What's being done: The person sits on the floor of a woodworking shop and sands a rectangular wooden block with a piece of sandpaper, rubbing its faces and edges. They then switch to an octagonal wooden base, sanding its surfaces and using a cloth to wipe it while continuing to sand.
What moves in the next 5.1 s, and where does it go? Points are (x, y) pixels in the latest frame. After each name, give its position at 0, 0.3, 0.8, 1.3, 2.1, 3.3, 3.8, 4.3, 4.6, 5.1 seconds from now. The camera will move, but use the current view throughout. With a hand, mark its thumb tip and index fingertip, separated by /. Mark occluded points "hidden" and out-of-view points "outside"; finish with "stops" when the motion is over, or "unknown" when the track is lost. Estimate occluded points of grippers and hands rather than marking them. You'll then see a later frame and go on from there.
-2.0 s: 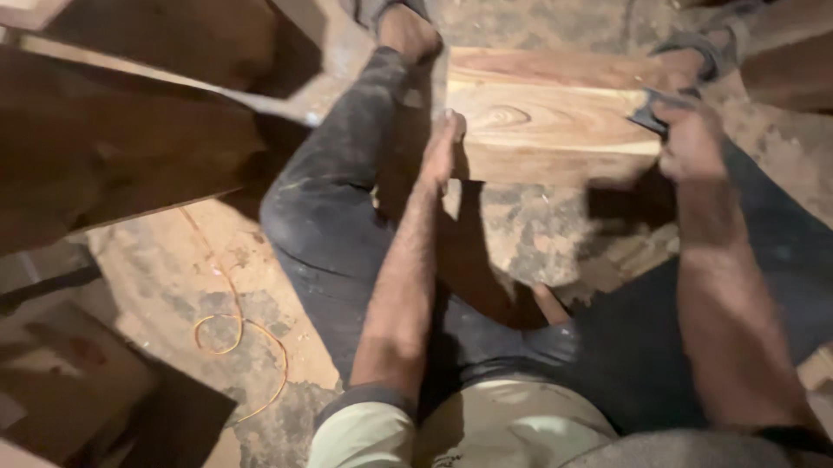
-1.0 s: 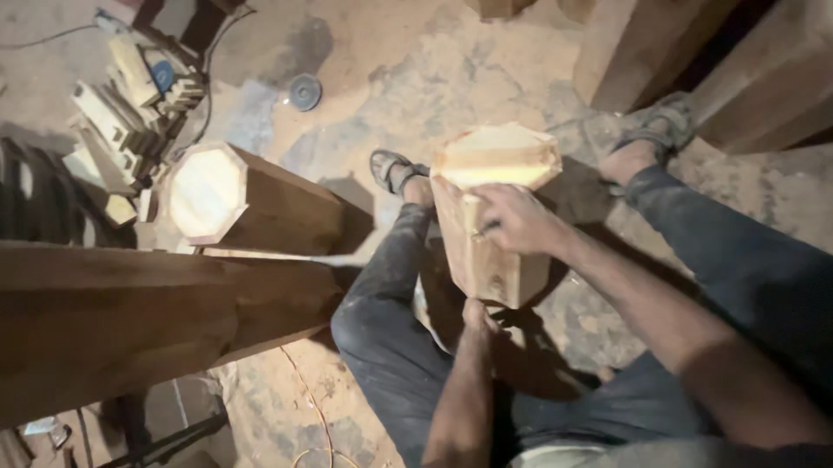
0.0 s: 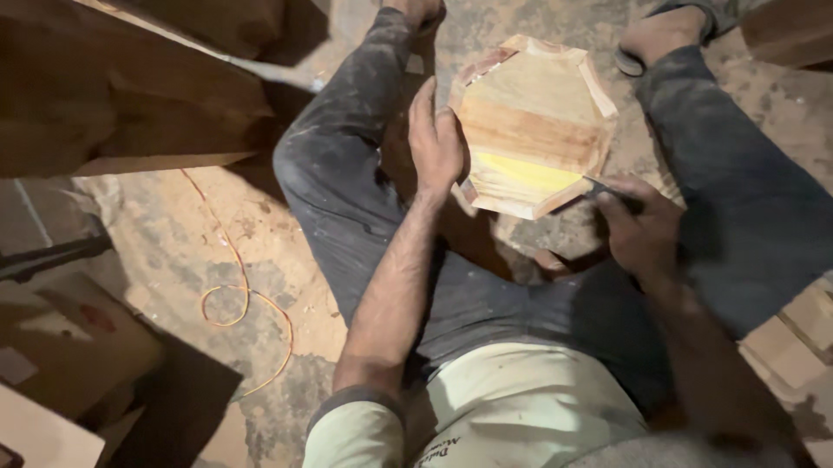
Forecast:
dark rectangular sanding piece: (607, 192) (573, 181) (617, 183) (603, 188) (587, 197) (556, 219) (585, 195) (596, 181) (602, 173) hidden
left hand: (445, 111)/(430, 85) (461, 102)/(443, 89) (466, 100)/(456, 97) (467, 96)/(455, 93) (469, 98)/(457, 95) (465, 96)/(454, 93) (464, 94)/(451, 91) (461, 98)/(452, 94) (459, 100)/(451, 97) (455, 104)/(449, 99)
right hand: (604, 196)/(608, 185) (579, 204)/(565, 177) (623, 194)/(609, 176) (619, 199)/(593, 176) (590, 220)/(576, 198) (559, 235)/(546, 206) (597, 191)/(577, 179) (536, 214)/(519, 197) (600, 174)/(596, 172) (568, 214)/(564, 202)

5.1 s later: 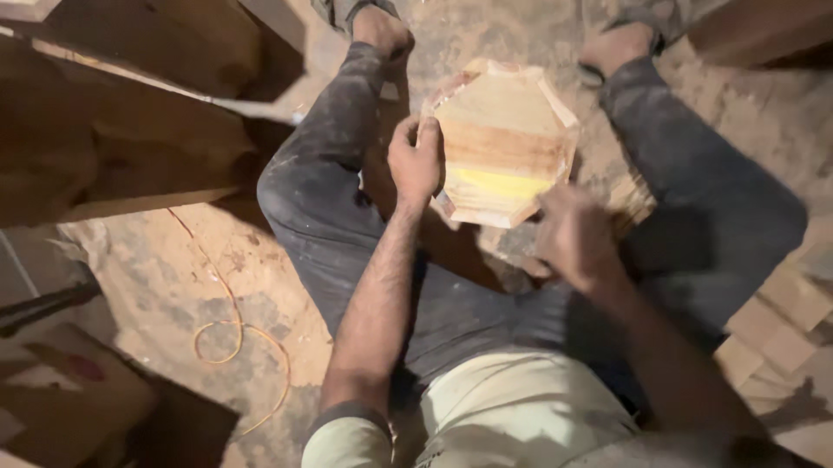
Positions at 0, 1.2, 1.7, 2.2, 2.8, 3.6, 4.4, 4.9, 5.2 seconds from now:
short octagonal wooden base: (502, 146) (501, 128) (510, 125) (508, 124) (512, 118) (510, 106) stops
dark rectangular sanding piece: hidden (624, 134) (573, 157) (578, 176) (589, 149) (492, 207) (496, 196) (484, 187) (472, 191)
left hand: (430, 123)/(425, 120) (430, 94)/(429, 84) (436, 94)/(435, 88) (427, 99)/(432, 91) (428, 104)/(432, 94) (431, 93)/(428, 78) (429, 98)/(429, 82) stops
right hand: (548, 218)/(542, 207) (623, 140)/(625, 119) (580, 182)/(577, 150) (569, 212)/(567, 187) (581, 163)/(578, 141) (511, 222)/(483, 191) (503, 198)/(485, 182) (492, 196)/(475, 177) (480, 194)/(457, 181)

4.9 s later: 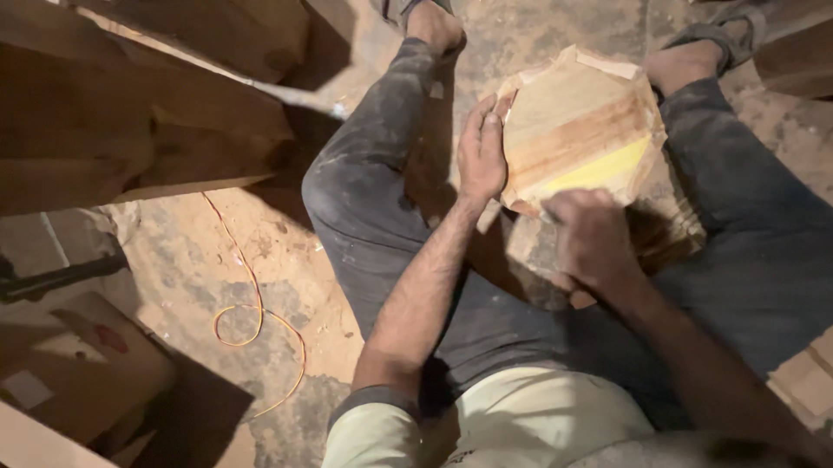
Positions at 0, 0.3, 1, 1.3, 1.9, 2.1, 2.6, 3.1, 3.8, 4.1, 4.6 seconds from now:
dark rectangular sanding piece: (549, 214) (539, 218) (553, 226) (558, 230) (582, 242) (576, 203) (543, 209) (597, 219) (692, 185) (639, 212) (620, 223)
left hand: (492, 117)/(492, 99) (493, 117)/(492, 98) (495, 116)/(494, 100) (496, 117)/(495, 99) (496, 115)/(497, 100) (496, 116)/(496, 98) (501, 113)/(501, 94) (500, 113)/(500, 94) (503, 112)/(502, 100) (501, 98)/(502, 90) (506, 98)/(505, 96)
right hand: (557, 225)/(541, 203) (548, 223)/(524, 207) (547, 227)/(527, 212) (562, 235)/(548, 220) (597, 254)/(572, 229) (573, 206)/(570, 199) (556, 220)/(537, 206) (602, 220)/(584, 213) (666, 193)/(661, 181) (652, 211)/(636, 204) (642, 226)/(621, 210)

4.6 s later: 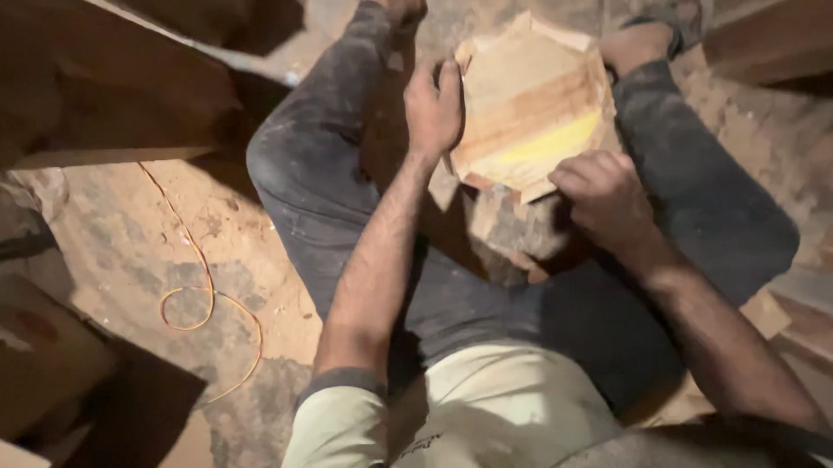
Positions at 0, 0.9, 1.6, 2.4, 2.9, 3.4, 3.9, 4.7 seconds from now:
short octagonal wooden base: (531, 110) (534, 106) (531, 102) (491, 118) (496, 104) (515, 110) (533, 106) (538, 104)
dark rectangular sanding piece: (559, 190) (525, 209) (530, 210) (535, 212) (606, 118) (616, 178) (595, 172) (571, 159)
left hand: (451, 61)/(451, 60) (448, 58)/(448, 53) (446, 62)/(446, 57) (452, 32)/(455, 4) (448, 121)/(433, 95) (450, 89)/(439, 59) (455, 82)/(451, 63) (458, 85)/(446, 63)
right hand: (580, 193)/(560, 178) (525, 216)/(522, 206) (479, 200)/(466, 177) (536, 215)/(532, 195) (614, 112)/(611, 93) (617, 182)/(614, 171) (588, 170)/(587, 153) (580, 163)/(571, 152)

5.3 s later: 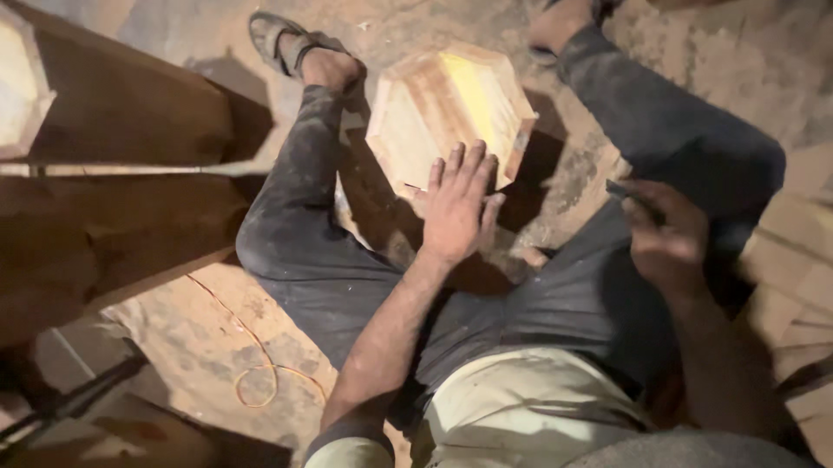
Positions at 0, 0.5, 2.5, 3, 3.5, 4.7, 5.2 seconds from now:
short octagonal wooden base: (450, 126) (471, 83) stops
dark rectangular sanding piece: (633, 199) hidden hidden hidden hidden (483, 86) (483, 86)
cream cloth bundle: hidden hidden hidden hidden (563, 78) (498, 134) (531, 173)
left hand: (501, 198)/(491, 152) (469, 272)/(465, 267) (582, 232)/(582, 203) unknown
right hand: (625, 200)/(626, 186) (792, 242)/(793, 229) unknown

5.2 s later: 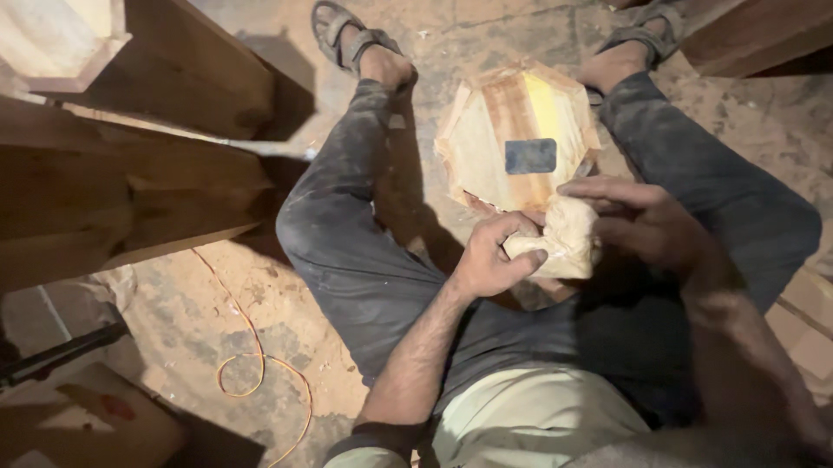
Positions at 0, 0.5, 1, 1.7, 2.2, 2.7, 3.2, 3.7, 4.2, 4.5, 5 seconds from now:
cream cloth bundle: (560, 241) (547, 251) (560, 228) (553, 231) (548, 250) (539, 244) (535, 280) (545, 287) (553, 295) (550, 283) (557, 289)
left hand: (537, 255)/(533, 240) (516, 254)/(515, 253) (545, 266)/(542, 220) (540, 258)/(519, 221) (546, 261)/(544, 228) (521, 243)/(515, 225) (501, 273)/(511, 253) (505, 267)/(519, 263) (531, 263)/(541, 245) (521, 248)/(526, 239) (535, 254)/(542, 243)
right hand: (595, 227)/(570, 192) (583, 214)/(582, 185) (551, 264)/(580, 208) (556, 256)/(582, 218) (552, 262)/(566, 233) (543, 268)/(589, 234) (555, 268)/(553, 212) (569, 266)/(557, 228) (563, 265)/(557, 231) (570, 268)/(563, 227) (565, 258)/(577, 204)

